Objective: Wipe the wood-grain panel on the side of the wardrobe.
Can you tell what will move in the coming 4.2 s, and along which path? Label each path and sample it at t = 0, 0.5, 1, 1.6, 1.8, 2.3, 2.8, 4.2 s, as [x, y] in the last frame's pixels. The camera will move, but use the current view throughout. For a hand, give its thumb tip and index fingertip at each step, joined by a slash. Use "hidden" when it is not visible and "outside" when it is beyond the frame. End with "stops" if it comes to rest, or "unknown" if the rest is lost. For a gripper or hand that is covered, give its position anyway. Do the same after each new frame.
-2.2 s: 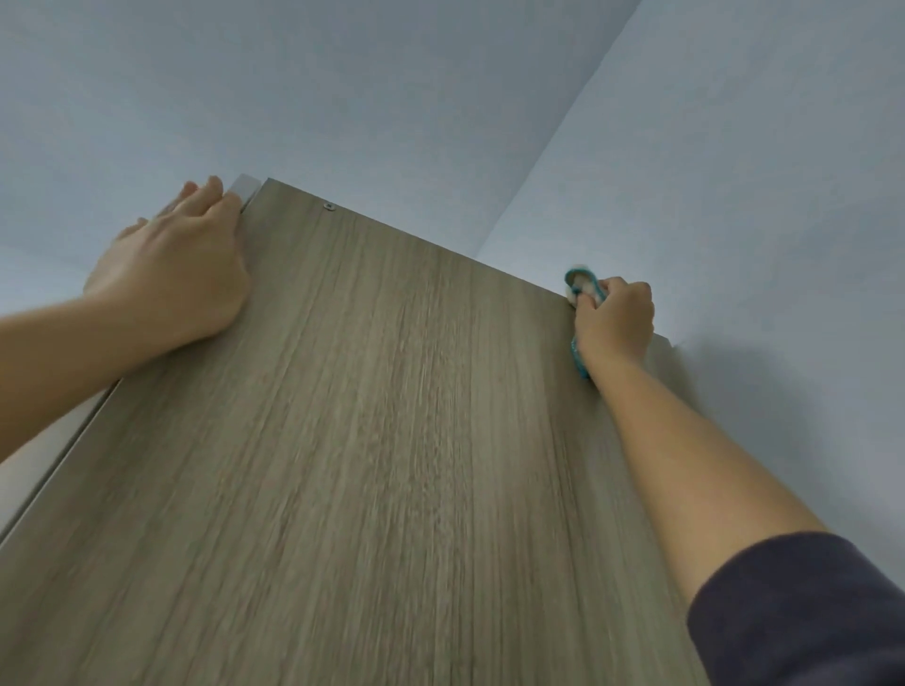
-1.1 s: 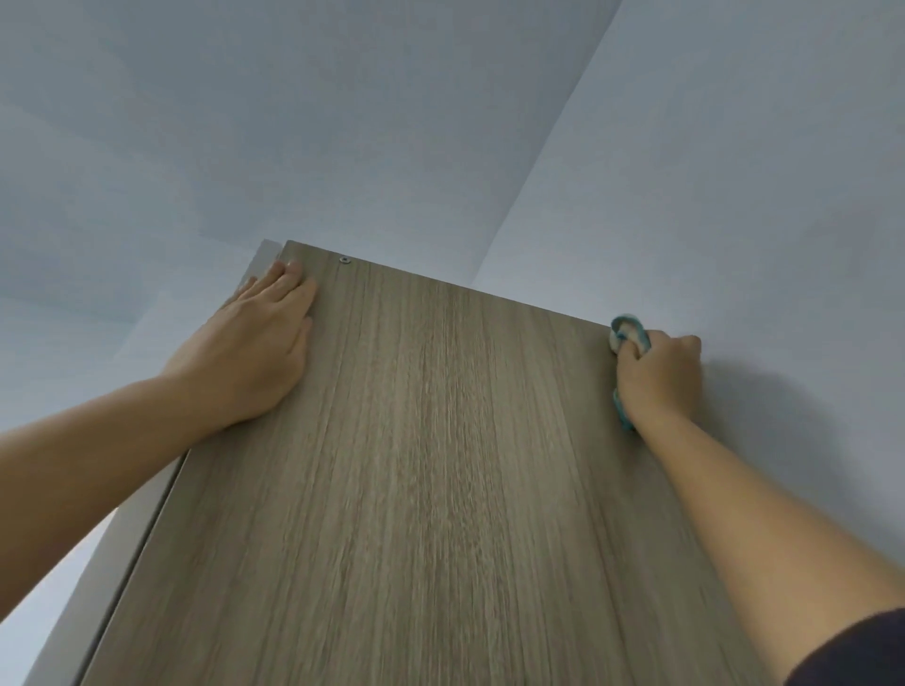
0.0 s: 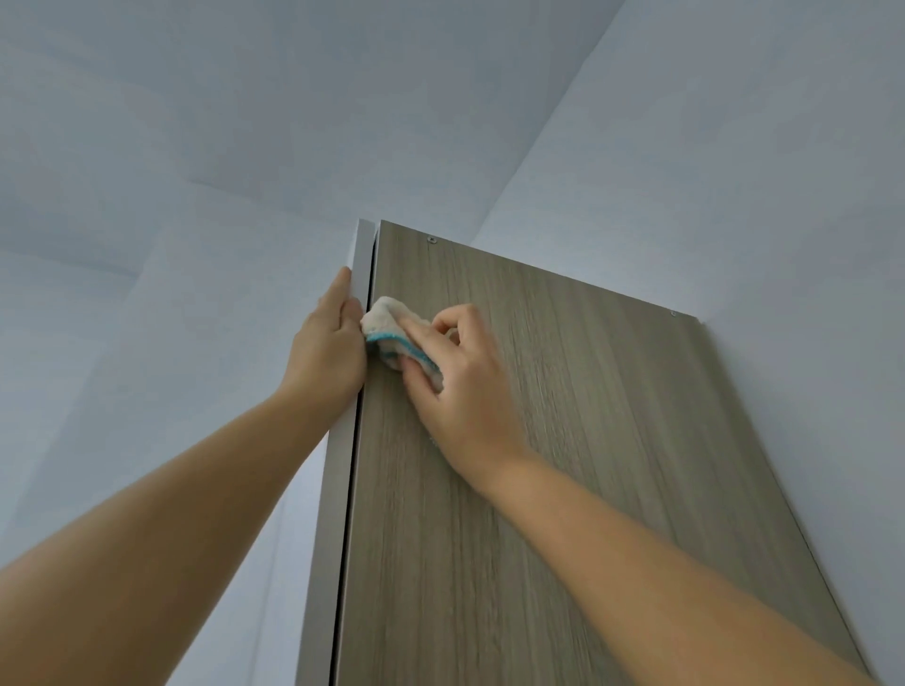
white cloth with teal trim: [396, 335] [549, 302] [725, 369] [486, 348] [416, 386] [567, 361] [739, 412] [466, 468]
left hand: [347, 298]/[343, 261] [382, 340]/[366, 291] [382, 343]/[373, 290] [376, 329]/[376, 295] [363, 319]/[363, 289] [385, 348]/[377, 307] [384, 345]/[383, 320] [316, 532]/[323, 434]
right hand: [401, 354]/[400, 302] [554, 311]/[553, 309] [727, 382]/[726, 390] [488, 369]/[497, 362] [420, 419]/[433, 402] [575, 377]/[580, 376] [744, 424]/[752, 435] [489, 504]/[485, 457]

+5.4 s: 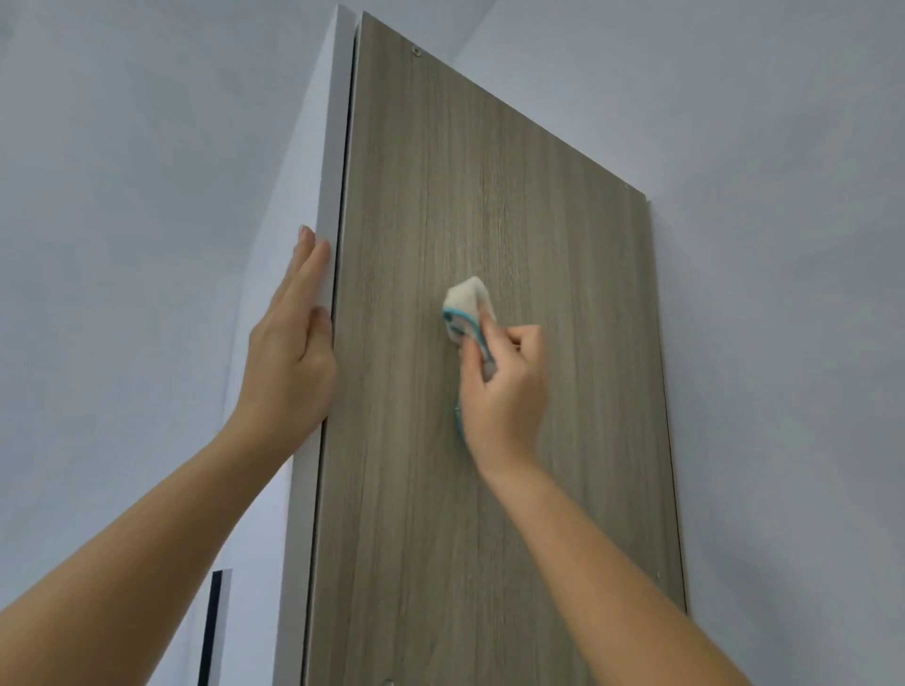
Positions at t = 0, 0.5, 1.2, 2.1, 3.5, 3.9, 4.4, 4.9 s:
white cloth with teal trim: [468, 314] [354, 337] [653, 383] [363, 467] [570, 489] [346, 569] [402, 560] [618, 510]
left hand: [310, 312]/[318, 237] [308, 323]/[318, 249] [340, 349]/[316, 275] [307, 391]/[291, 328] [300, 471]/[286, 395] [292, 563]/[286, 476] [279, 581]/[276, 504] [277, 583]/[273, 506]
right hand: [471, 338]/[480, 304] [376, 367]/[374, 325] [654, 400]/[654, 404] [379, 506]/[373, 450] [568, 511]/[574, 493] [341, 613]/[365, 548] [410, 601]/[419, 549] [619, 532]/[627, 516]

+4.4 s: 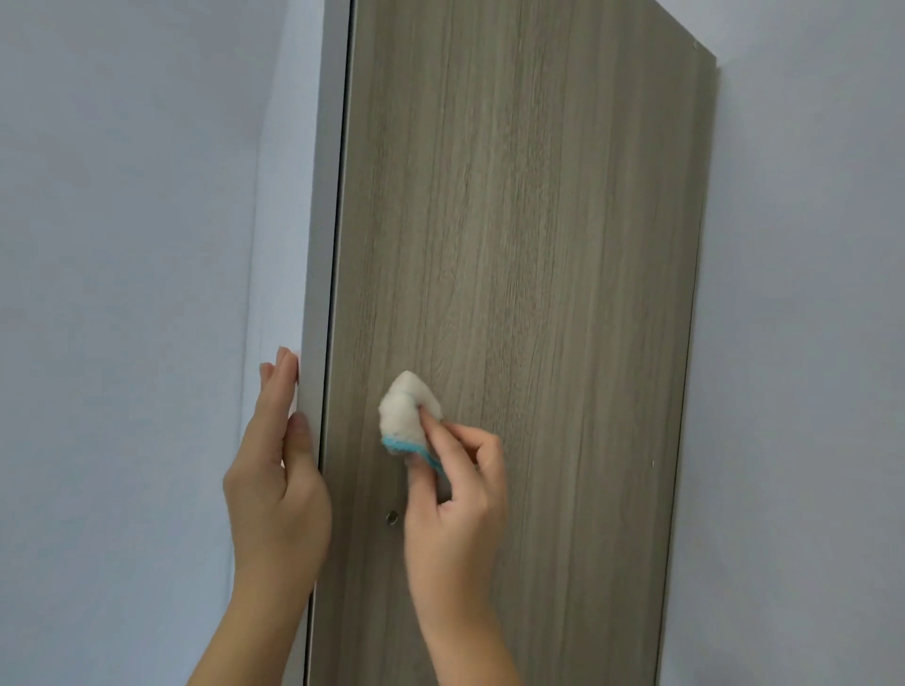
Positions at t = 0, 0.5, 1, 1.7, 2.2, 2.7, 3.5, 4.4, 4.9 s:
white cloth with teal trim: [409, 416] [623, 402] [683, 412] [379, 447] [364, 442] [384, 244] [470, 405] [568, 233] [582, 394]
left hand: [295, 421]/[289, 353] [294, 422]/[286, 354] [295, 418]/[289, 353] [296, 426]/[290, 357] [299, 422]/[282, 355] [297, 339]/[278, 257] [341, 279]/[351, 207] [360, 285]/[358, 215] [364, 290]/[360, 221]
right hand: [415, 452]/[425, 407] [621, 421]/[632, 408] [678, 428]/[678, 431] [388, 487]/[401, 434] [395, 463]/[379, 425] [422, 265]/[406, 230] [499, 398]/[473, 378] [590, 257]/[581, 229] [599, 411]/[588, 382]

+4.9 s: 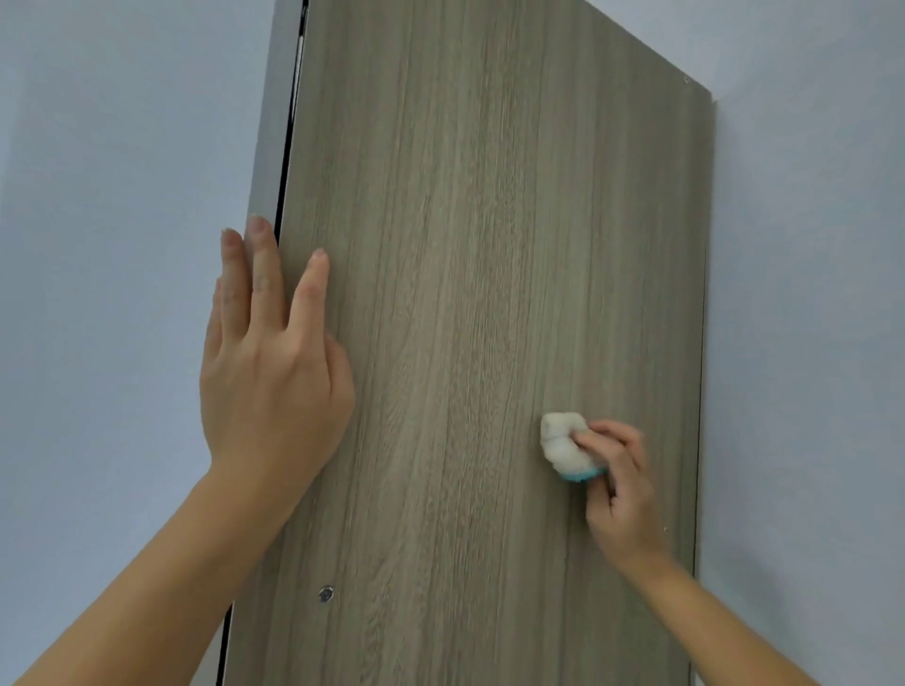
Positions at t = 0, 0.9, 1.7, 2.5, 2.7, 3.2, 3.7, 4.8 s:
white cloth with teal trim: [568, 446] [672, 296] [557, 519] outside [326, 662] [595, 593] [691, 603] outside
left hand: [304, 329]/[301, 256] [322, 334]/[306, 261] [229, 500]/[213, 414] outside/[187, 635] outside/[191, 618] outside/[190, 632] outside/[195, 641] outside/[189, 637]
right hand: [589, 466]/[575, 432] [678, 328]/[682, 297] [546, 555]/[568, 521] outside/[262, 678] outside/[335, 654] [588, 621]/[605, 596] [688, 625]/[695, 609] outside

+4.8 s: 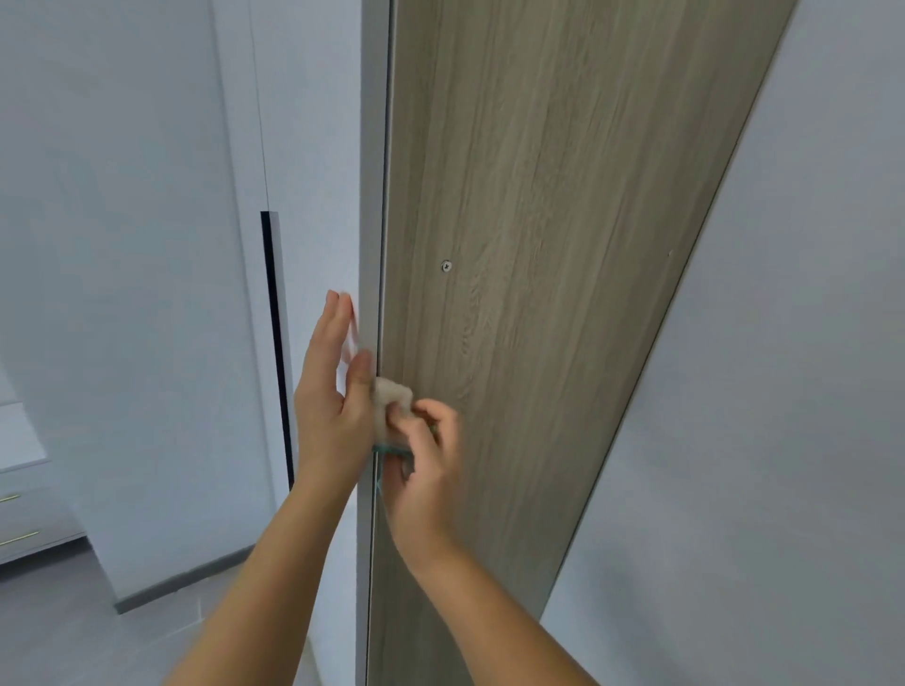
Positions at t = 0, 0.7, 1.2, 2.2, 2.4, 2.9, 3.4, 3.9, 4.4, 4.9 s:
white cloth with teal trim: [392, 414] [619, 332] [459, 404] [650, 329] [606, 340] [399, 444] [496, 401] [630, 369] [614, 397] [497, 435]
left hand: [363, 351]/[346, 295] [369, 363]/[337, 306] [366, 365]/[337, 310] [367, 367]/[336, 311] [369, 366]/[337, 311] [369, 367]/[345, 310] [374, 385]/[331, 347] [373, 389]/[334, 359] [375, 390]/[335, 363] [362, 405]/[329, 361]
right hand: [371, 440]/[370, 426] [618, 355]/[623, 341] [469, 433]/[468, 407] [648, 345]/[655, 334] [602, 358]/[611, 349] [405, 463]/[405, 432] [508, 423]/[507, 392] [630, 389]/[636, 369] [607, 411]/[618, 397] [491, 450]/[503, 427]

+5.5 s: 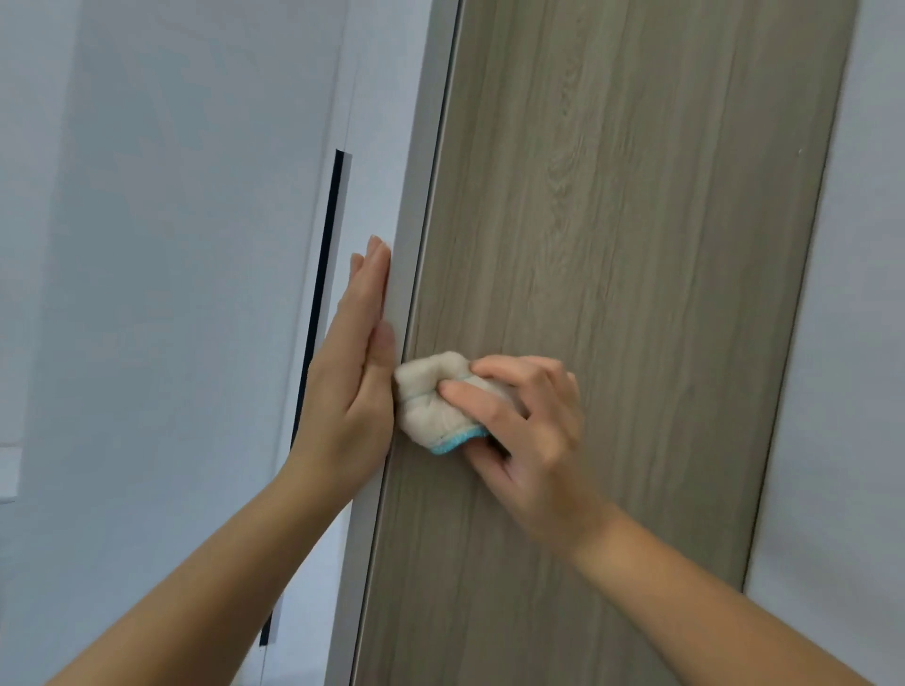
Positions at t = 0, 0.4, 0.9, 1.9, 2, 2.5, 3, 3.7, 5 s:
white cloth with teal trim: [441, 403] [502, 182] [698, 294] [733, 328] [766, 348] [707, 376] [543, 452] [764, 460] [644, 488]
left hand: [382, 326]/[385, 252] [394, 336]/[383, 247] [377, 372]/[411, 262] [381, 366]/[408, 265] [384, 362]/[410, 264] [379, 358]/[413, 260] [385, 440]/[382, 362] [388, 476]/[391, 400] [364, 570]/[340, 491]
right hand: [461, 412]/[452, 379] [532, 220]/[522, 161] [698, 330]/[706, 300] [730, 362]/[730, 355] [766, 382]/[765, 378] [704, 411]/[710, 389] [565, 487]/[565, 437] [761, 490]/[766, 488] [640, 526]/[660, 490]

